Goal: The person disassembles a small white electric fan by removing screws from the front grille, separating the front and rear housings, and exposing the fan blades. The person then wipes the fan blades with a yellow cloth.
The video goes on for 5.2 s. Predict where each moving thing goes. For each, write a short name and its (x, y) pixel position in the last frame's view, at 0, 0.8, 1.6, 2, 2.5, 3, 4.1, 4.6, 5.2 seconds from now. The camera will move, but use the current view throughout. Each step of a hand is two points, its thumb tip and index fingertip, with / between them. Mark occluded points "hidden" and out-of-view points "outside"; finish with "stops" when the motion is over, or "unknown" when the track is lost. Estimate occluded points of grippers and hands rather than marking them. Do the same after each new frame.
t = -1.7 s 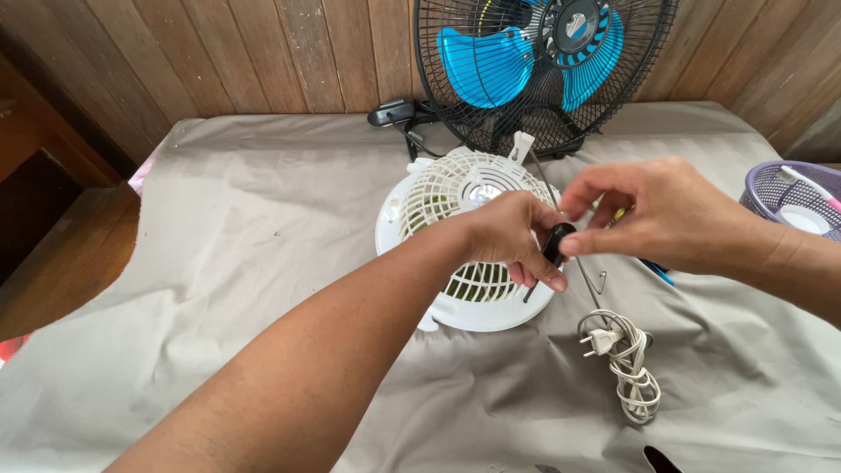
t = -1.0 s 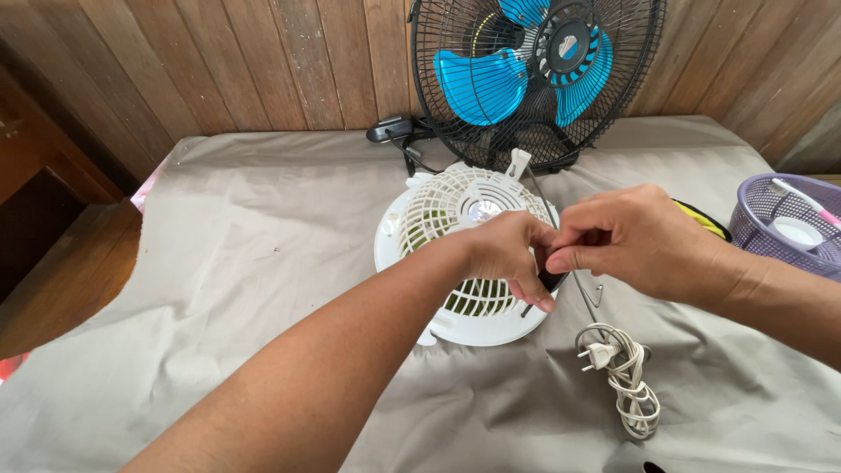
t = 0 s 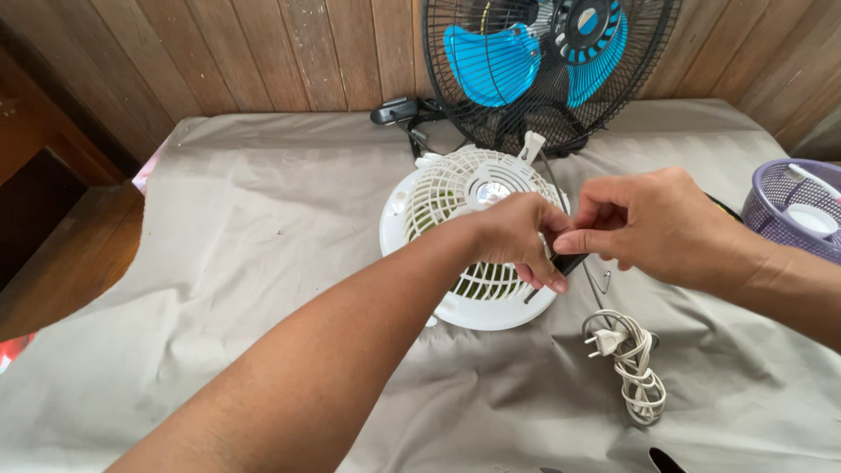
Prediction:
small white fan with green grille: (473, 238) (473, 238) (473, 238) (473, 238) (490, 230) (491, 234) (406, 203) (403, 236) (424, 244)
black-handled screwdriver: (561, 268) (572, 258) (568, 264) (566, 263) (677, 247) (660, 290) stops
left hand: (558, 283)/(565, 259) (552, 281)/(569, 258) (546, 280)/(568, 263) (544, 282)/(571, 254) (507, 315)/(496, 199) (496, 286)/(471, 203) (273, 194)/(325, 201) (309, 212)/(310, 229) (342, 216)/(331, 233)
right hand: (579, 249)/(591, 237) (578, 265)/(553, 242) (575, 266)/(555, 251) (583, 270)/(564, 244) (712, 261)/(715, 243) (594, 234)/(565, 249) (494, 221)/(483, 183) (511, 235)/(502, 231) (524, 211)/(516, 199)

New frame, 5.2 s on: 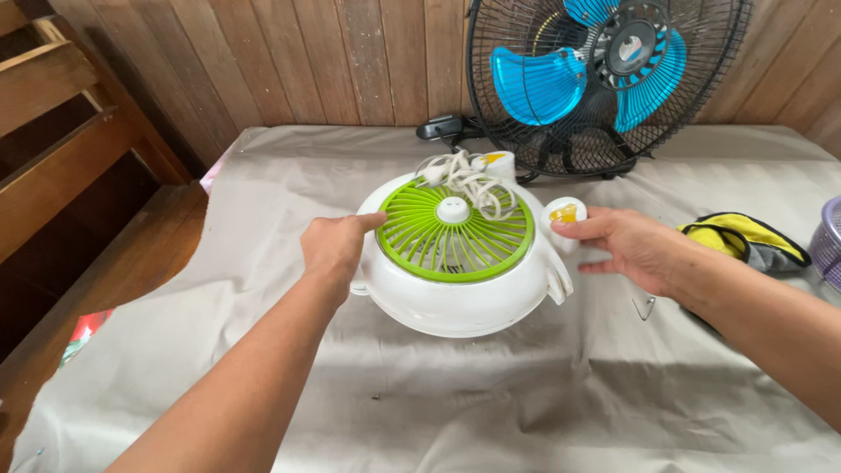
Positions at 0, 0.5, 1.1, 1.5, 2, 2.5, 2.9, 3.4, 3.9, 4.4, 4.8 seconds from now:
small white fan with green grille: (456, 250) (453, 235) (454, 222) (446, 214) (429, 198) (468, 168) (454, 185) (481, 177) (482, 182) (491, 174) (492, 183)
small metal screw: hidden hidden hidden (377, 304) (377, 304) (377, 304) (377, 313) (364, 302) (352, 291) (341, 281) hidden
left hand: (378, 219)/(367, 234) (375, 197)/(350, 202) (355, 147)/(358, 161) (342, 223)/(346, 230) (348, 131)/(348, 137) (322, 151)/(326, 150) (374, 307)/(373, 303) (371, 295)/(370, 289) (344, 251)/(348, 239) (336, 263)/(338, 265) (373, 161)/(414, 182)
right hand: (559, 223)/(550, 211) (571, 216)/(562, 204) (532, 306)/(544, 181) (521, 276)/(537, 192) (521, 217)/(518, 217) (559, 200)/(529, 204) (561, 221)/(536, 215) (580, 222)/(549, 222) (582, 231)/(549, 228) (588, 229)/(553, 226) (587, 249)/(546, 243)

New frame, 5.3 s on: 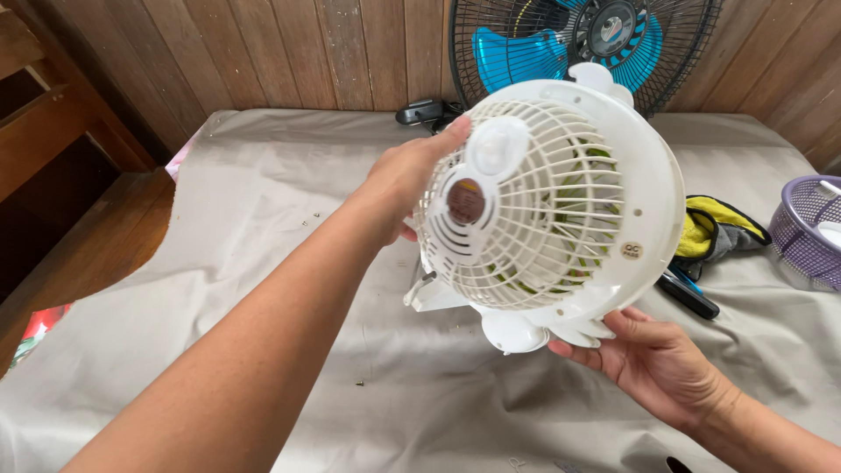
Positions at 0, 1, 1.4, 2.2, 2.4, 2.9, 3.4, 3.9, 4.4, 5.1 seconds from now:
small white fan with green grille: (545, 210) (532, 243) (531, 240) (524, 242) (528, 242) (528, 243) (530, 238) (511, 235) (511, 229) (512, 223)
black-handled screwdriver: (683, 294) (683, 294) (683, 294) (683, 294) (683, 294) (683, 294) (683, 294) (683, 294) (664, 281) (694, 230)
left hand: (463, 121)/(453, 159) (434, 259)/(430, 252) (439, 268)/(437, 239) (435, 274)/(433, 253) (435, 276)/(432, 256) (451, 285)/(439, 275) (496, 315)/(482, 313) (572, 220)/(571, 180) (555, 216)/(559, 179) (549, 209)/(557, 177)
right hand: (610, 306)/(571, 289) (619, 302)/(602, 294) (621, 306)/(610, 303) (620, 301)/(607, 294) (619, 299)/(611, 293) (626, 277)/(613, 281) (615, 250)/(611, 243) (609, 220)/(596, 223) (665, 299)/(682, 278) (714, 219)/(709, 220)

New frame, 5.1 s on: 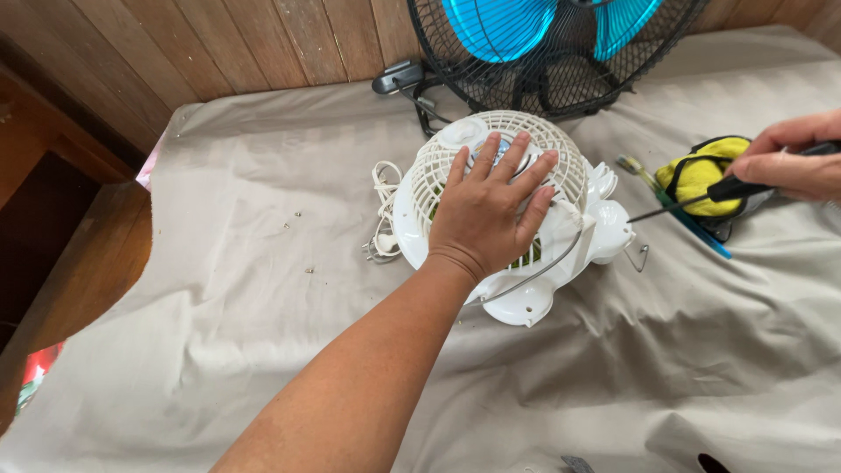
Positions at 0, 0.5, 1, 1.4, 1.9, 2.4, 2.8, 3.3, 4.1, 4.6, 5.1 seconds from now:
black-handled screwdriver: (725, 191) (718, 171) (688, 174) (667, 174) (656, 179) (649, 199) (658, 182) (664, 174) (651, 173) (655, 185) (656, 185)
left hand: (548, 193)/(554, 153) (544, 190)/(551, 149) (544, 189)/(551, 147) (547, 187)/(554, 147) (555, 187)/(559, 147) (603, 189)/(604, 161) (666, 191)/(666, 163) (656, 194)/(667, 161) (668, 205)/(652, 172) (657, 211)/(662, 176) (668, 212)/(668, 175)
right hand: (750, 174)/(743, 174) (718, 148)/(714, 153) (683, 166)/(689, 165) (661, 187)/(671, 182) (638, 195)/(664, 178) (616, 167)/(604, 111) (640, 144)/(687, 126) (677, 172)/(657, 130) (659, 166)/(685, 147) (673, 155)/(695, 147) (667, 169)/(663, 134)

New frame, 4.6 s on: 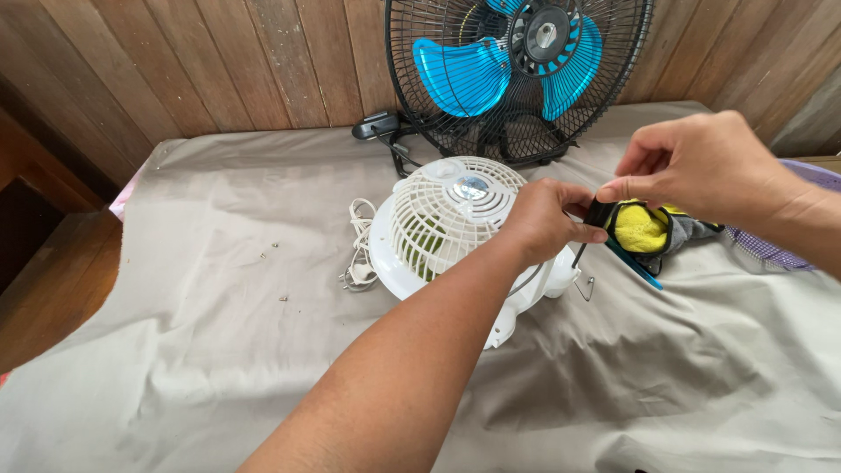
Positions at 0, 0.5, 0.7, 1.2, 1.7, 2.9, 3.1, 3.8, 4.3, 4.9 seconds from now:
black-handled screwdriver: (595, 221) (595, 220) (593, 218) (586, 219) (589, 217) (600, 222) (601, 237) (619, 266) hidden hidden
left hand: (599, 243)/(602, 214) (607, 244)/(606, 214) (600, 243)/(602, 211) (595, 243)/(593, 209) (596, 241)/(595, 206) (586, 245)/(590, 230) (589, 242)/(587, 228) (537, 260)/(549, 256) (528, 253)/(555, 251) (537, 240)/(551, 237)
right hand: (604, 195)/(621, 190) (600, 205)/(596, 178) (596, 209)/(608, 186) (600, 202)/(605, 187) (596, 206)/(599, 195) (633, 210)/(579, 190) (592, 229)/(580, 197) (602, 295)/(622, 238) (556, 293)/(570, 249) (552, 291)/(571, 257)

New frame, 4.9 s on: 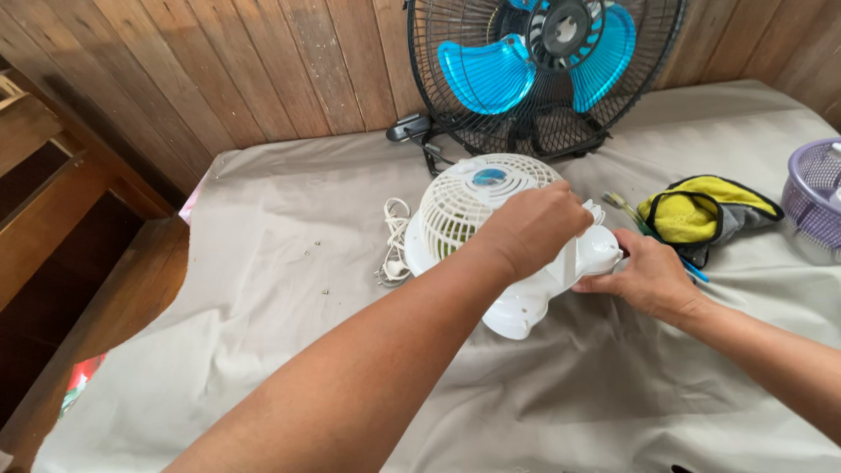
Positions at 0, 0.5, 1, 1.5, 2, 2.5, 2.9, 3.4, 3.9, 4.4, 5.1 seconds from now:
small white fan with green grille: (506, 239) (508, 244) (501, 241) (498, 240) (495, 241) (496, 235) (497, 241) (514, 249) (488, 241) (474, 248) (483, 236)
black-handled screwdriver: hidden hidden (649, 259) (667, 248) (626, 305) (605, 292) (604, 302) (625, 311) (634, 290) (655, 280) (620, 259)
bundled white power cord with plug: (394, 243) (394, 243) (394, 243) (394, 243) (394, 243) (384, 258) (351, 309) (609, 146) (639, 222) stops
left hand: (560, 236)/(575, 233) (549, 243)/(577, 234) (569, 251)/(601, 233) (543, 288)/(576, 200) (570, 283)/(564, 254) (413, 286)/(383, 245) (369, 320)/(374, 311) (652, 142)/(642, 143) (543, 258)/(541, 198) (531, 249)/(517, 178) (555, 305)/(583, 266)
right hand: (580, 289)/(602, 254) (582, 291)/(597, 250) (656, 269)/(662, 238) (695, 263)/(710, 267) (598, 289)/(613, 309) (580, 266)/(577, 276) (579, 272)/(574, 289) (606, 283)/(613, 304) (601, 281)/(592, 281) (631, 284)/(662, 306) (605, 260)/(600, 262)

